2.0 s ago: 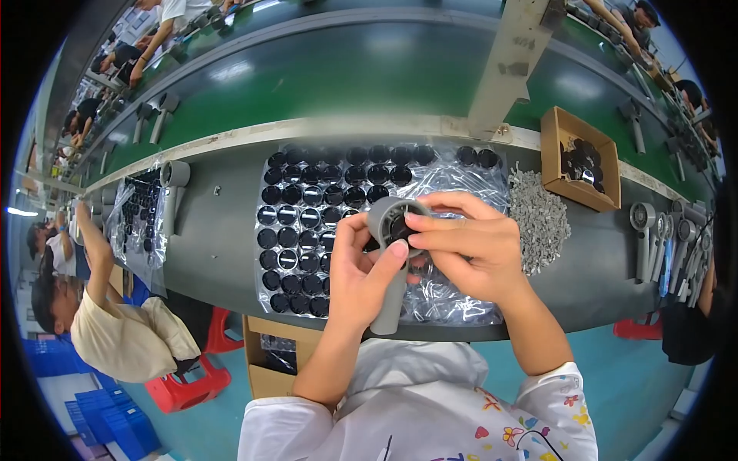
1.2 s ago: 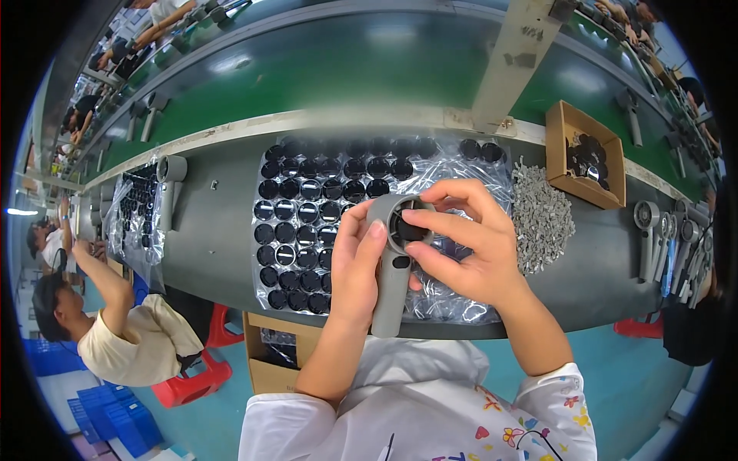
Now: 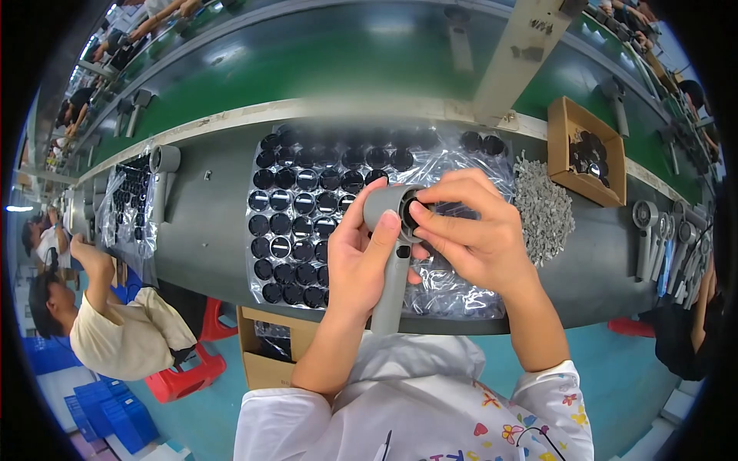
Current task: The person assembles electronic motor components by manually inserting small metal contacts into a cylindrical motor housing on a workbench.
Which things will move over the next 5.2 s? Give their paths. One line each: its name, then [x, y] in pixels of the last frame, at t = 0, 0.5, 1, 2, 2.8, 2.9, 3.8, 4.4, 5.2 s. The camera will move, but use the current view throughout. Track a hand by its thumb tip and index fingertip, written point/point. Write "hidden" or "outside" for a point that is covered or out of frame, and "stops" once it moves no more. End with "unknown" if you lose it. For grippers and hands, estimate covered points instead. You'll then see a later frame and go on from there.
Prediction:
gray handheld fan housing: [393, 248] [397, 258] [411, 295] [401, 307] [394, 291] [376, 281] [377, 39] [416, 26] [416, 26]
gray handheld fan housing: [645, 234] [645, 234] [645, 234] [645, 234] [645, 234] [645, 234] [637, 240] [631, 238] [348, 279]
round black cap: [414, 212] [410, 221] [429, 254] [418, 266] [353, 248] [324, 242] [382, 13] [338, 13] [231, 36]
left hand: [393, 210]/[386, 181] [386, 216]/[379, 191] [392, 215]/[404, 206] [393, 218]/[408, 214] [318, 249]/[353, 199] [283, 240]/[336, 190] [388, 26]/[353, 25] [395, 253]/[395, 177] [365, 275]/[355, 238]
right hand: [426, 231]/[417, 210] [422, 238]/[409, 220] [619, 337]/[580, 335] unknown

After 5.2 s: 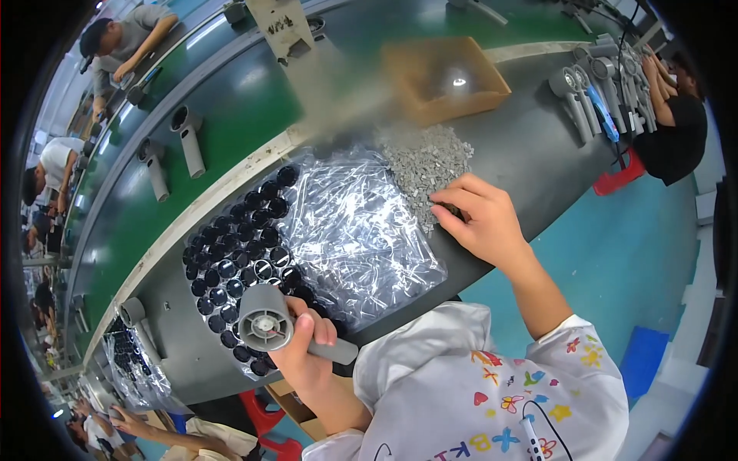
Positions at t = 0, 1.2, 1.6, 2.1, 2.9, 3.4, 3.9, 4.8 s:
gray handheld fan housing: [288, 331] [334, 291] [331, 294] [306, 296] [283, 301] [294, 313] [316, 269] [323, 259]
round black cap: hidden hidden hidden hidden [284, 204] [314, 200] [332, 196] [317, 201]
small gray clip: [431, 201] [353, 268] hidden hidden hidden hidden hidden hidden
left hand: [303, 319]/[280, 294] [353, 288]/[325, 258] [339, 289]/[331, 259] [309, 297]/[306, 268] [271, 301]/[285, 270] [267, 307]/[291, 271] [288, 259]/[284, 226] [293, 245]/[299, 215]
right hand: [442, 206]/[438, 198] [376, 266]/[370, 259] [374, 274]/[370, 268] [354, 297]/[319, 291] [295, 213]/[292, 203] [313, 173]/[295, 192] [339, 199]/[313, 180] [329, 210]/[306, 191]

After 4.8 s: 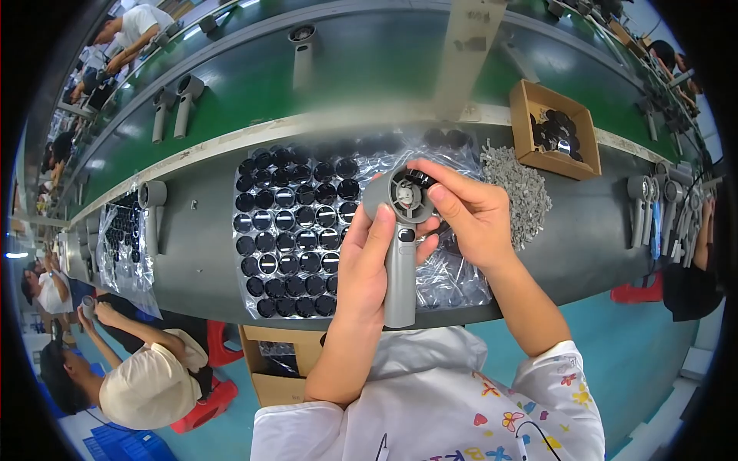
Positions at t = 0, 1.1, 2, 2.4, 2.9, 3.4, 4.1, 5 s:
gray handheld fan housing: [402, 233] [390, 240] [402, 247] [404, 254] [398, 260] [404, 273] [407, 257] [288, 74]
round black cap: [420, 179] [399, 201] [412, 246] [410, 245] [403, 235] [421, 256] [401, 253] hidden
left hand: [382, 206]/[392, 182] [380, 209]/[376, 183] [410, 252]/[379, 201] [385, 236]/[382, 206] [353, 213]/[386, 197] [366, 224]/[403, 211] [364, 231]/[393, 208] [293, 41]/[292, 49]
right hand: [431, 192]/[416, 164] [423, 221]/[402, 202] [426, 247]/[395, 199] [420, 240]/[400, 197] [678, 323]/[632, 323] [539, 273]/[520, 298] [468, 303]/[474, 314] [554, 201]/[555, 232]

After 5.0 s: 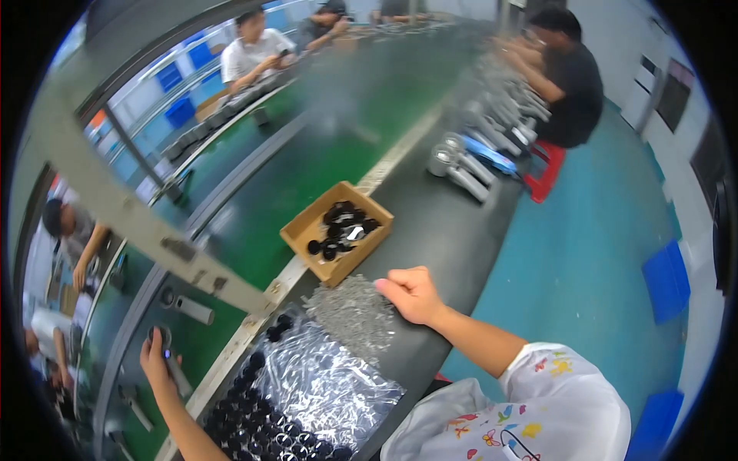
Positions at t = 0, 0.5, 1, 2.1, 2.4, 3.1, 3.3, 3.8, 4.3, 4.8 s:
gray handheld fan housing: [172, 363] [170, 364] [137, 386] stops
gray handheld fan housing: [134, 403] [134, 403] hidden outside [278, 446] [299, 432] [299, 433] [306, 416] stops
small gray clip: hidden hidden hidden hidden hidden [341, 331] [321, 350] [297, 398] [292, 420] [291, 414]
left hand: [155, 330]/[160, 332] [144, 323]/[150, 336] [133, 402]/[125, 408] outside [315, 452]/[299, 441] [326, 434]/[301, 417] [325, 433]/[299, 415] [321, 420]/[299, 409] [321, 420]/[293, 412] [322, 422]/[290, 413]
right hand: [379, 282]/[405, 294] [397, 260]/[415, 273] [372, 282]/[398, 292] [362, 310]/[357, 304] [361, 314]/[358, 310] [350, 332]/[345, 327] [331, 352]/[326, 346] [308, 398]/[297, 395] [303, 415]/[294, 414] [301, 408]/[291, 407]

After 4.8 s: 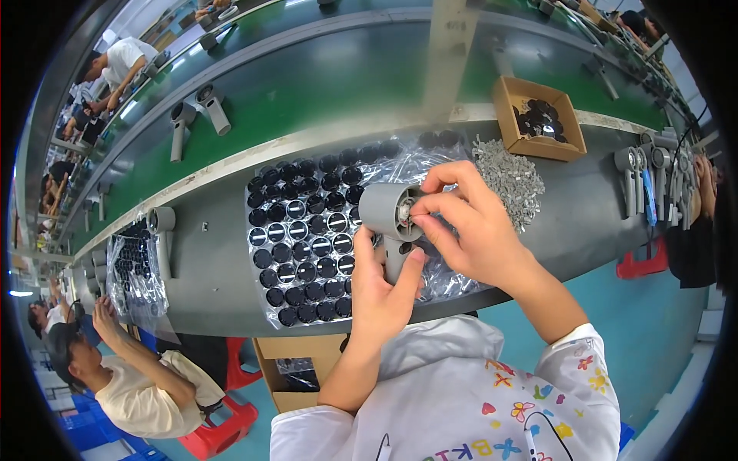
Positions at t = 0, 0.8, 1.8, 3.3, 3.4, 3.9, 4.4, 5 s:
gray handheld fan housing: [394, 236] [395, 242] [384, 245] [393, 225] stops
round black cap: [390, 149] [390, 149] [390, 149] [426, 166] [424, 166] [414, 182] [411, 184] [403, 190]
left hand: [418, 251]/[387, 220] [418, 255]/[385, 223] [403, 258]/[381, 234] [407, 223]/[378, 190] [412, 220]/[381, 188] [416, 220]/[366, 185] stops
right hand: [425, 219]/[424, 208] [422, 225]/[423, 218] [414, 255]/[392, 234] [434, 173]/[419, 150] [433, 177]/[423, 148] [425, 194]/[417, 171] [420, 194]/[410, 172] [425, 211]/[402, 187]

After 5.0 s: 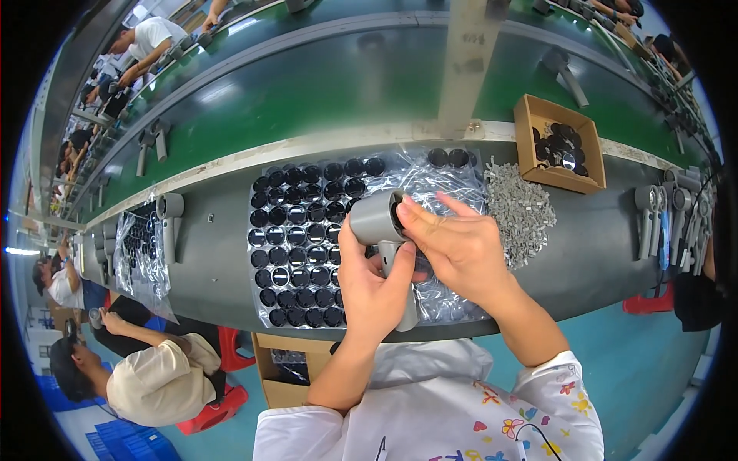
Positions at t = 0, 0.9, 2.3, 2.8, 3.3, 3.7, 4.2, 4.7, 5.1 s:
gray handheld fan housing: [387, 244] [397, 252] [394, 261] [371, 244] [320, 101] [325, 85] [285, 85] stops
gray handheld fan housing: hidden hidden [291, 81] [291, 81] [291, 81] [291, 81] [201, 102] [255, 271] [317, 293]
round black cap: [399, 214] [405, 243] [375, 238] [356, 233] [312, 134] [294, 92] [282, 63] stops
left hand: [407, 243]/[367, 202] [402, 247]/[382, 203] [352, 228]/[399, 223] [350, 237]/[351, 200] [355, 76]/[334, 67] [325, 50]/[305, 61] [267, 95]/[252, 98] [317, 262]/[312, 226] [364, 284]/[353, 246]
right hand: [423, 235]/[400, 209] [414, 250]/[404, 192] [403, 261]/[416, 216] [459, 229]/[463, 184] [505, 215]/[506, 203] [512, 202]/[514, 199] [517, 194]/[515, 187] [522, 188]/[519, 183] [527, 173]/[525, 169]

